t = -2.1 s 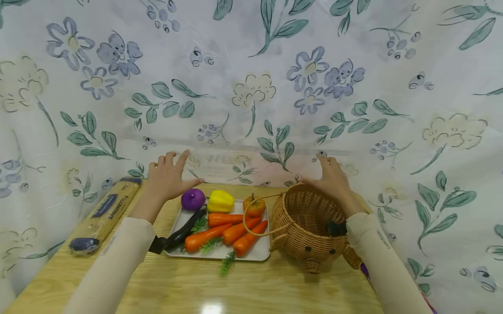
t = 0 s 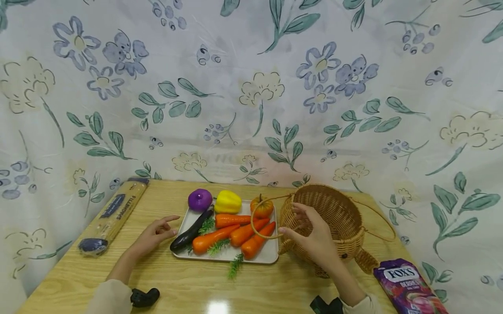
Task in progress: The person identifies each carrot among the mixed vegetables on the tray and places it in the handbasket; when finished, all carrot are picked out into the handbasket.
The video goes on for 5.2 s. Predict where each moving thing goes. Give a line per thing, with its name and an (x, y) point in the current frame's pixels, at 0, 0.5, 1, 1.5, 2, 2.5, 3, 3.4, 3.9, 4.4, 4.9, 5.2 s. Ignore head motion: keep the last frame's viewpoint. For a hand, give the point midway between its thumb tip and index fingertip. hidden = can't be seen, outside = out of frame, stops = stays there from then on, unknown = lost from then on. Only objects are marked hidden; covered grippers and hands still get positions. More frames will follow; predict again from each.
orange carrot with green leaves: (258, 241) (258, 241) (258, 241) (258, 241) (258, 239) (258, 238) (260, 236) (261, 234) (252, 235) (244, 238) (234, 239) (230, 238)
right hand: (280, 217) (252, 237) (236, 249) (235, 252) (244, 248) (248, 243) (252, 237) (252, 238) (247, 241) (240, 245) (232, 245) (232, 243)

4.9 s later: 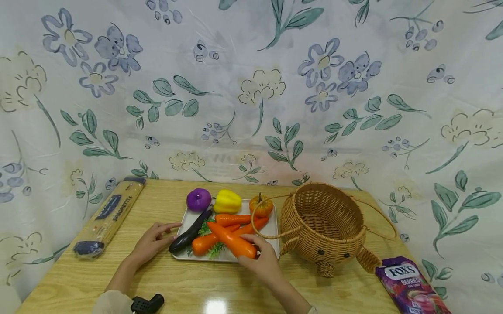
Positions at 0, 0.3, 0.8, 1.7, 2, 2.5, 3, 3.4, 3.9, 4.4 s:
orange carrot with green leaves: (234, 242) (231, 241) (253, 217) (314, 188) (322, 187) (323, 195) (323, 199) (323, 200) (319, 203) (315, 207)
right hand: (232, 248) (232, 246) (258, 219) (316, 190) (324, 188) (327, 194) (329, 199) (327, 199) (317, 200) (313, 205)

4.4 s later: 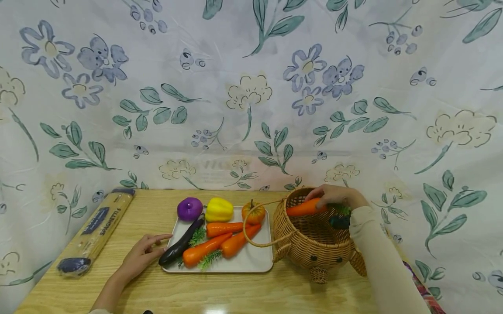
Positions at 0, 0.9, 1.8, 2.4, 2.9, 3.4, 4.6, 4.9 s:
orange carrot with green leaves: (307, 208) (307, 217) (309, 224) stops
right hand: (306, 207) (305, 216) (307, 218) (300, 205) (277, 201) (245, 223) (229, 246) (233, 237)

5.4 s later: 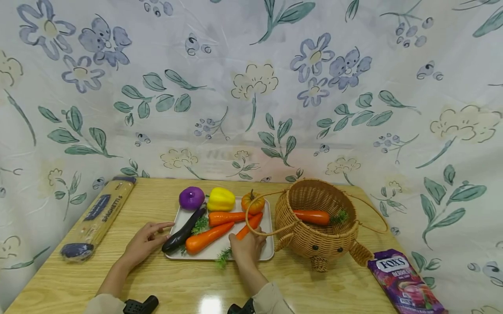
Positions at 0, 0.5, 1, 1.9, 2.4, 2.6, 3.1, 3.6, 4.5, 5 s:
orange carrot with green leaves: (248, 227) (257, 227) (259, 227) (253, 236) (246, 244) (245, 246) (240, 255) (248, 250) (271, 225) (291, 205)
right hand: (241, 230) (251, 233) (253, 233) (247, 244) (241, 250) (240, 252) (236, 259) (248, 252) (273, 227) (292, 207)

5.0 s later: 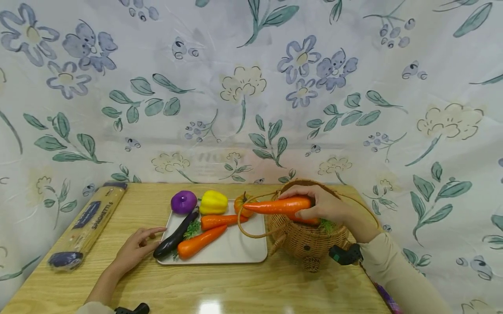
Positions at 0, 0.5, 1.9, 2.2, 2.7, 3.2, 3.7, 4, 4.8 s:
orange carrot with green leaves: (281, 206) (292, 199) (304, 195) (300, 198) (298, 204) (299, 206) (304, 212) stops
right hand: (282, 208) (293, 200) (304, 195) (298, 199) (297, 204) (299, 206) (294, 202) (290, 196) (228, 223)

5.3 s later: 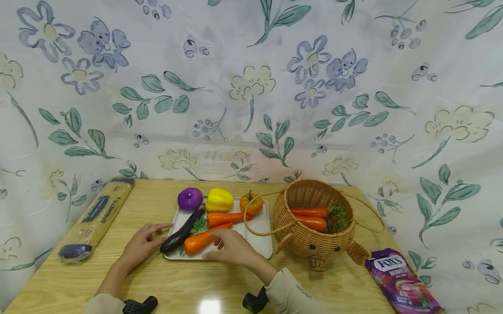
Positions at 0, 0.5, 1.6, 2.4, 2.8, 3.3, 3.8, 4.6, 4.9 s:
orange carrot with green leaves: (204, 239) (205, 238) (224, 238) (237, 235) (240, 234) (247, 231) (252, 232) (245, 245) (240, 244)
right hand: (199, 248) (181, 247) (205, 242) (226, 234) (229, 240) (236, 247) (246, 246) (242, 252) (240, 249)

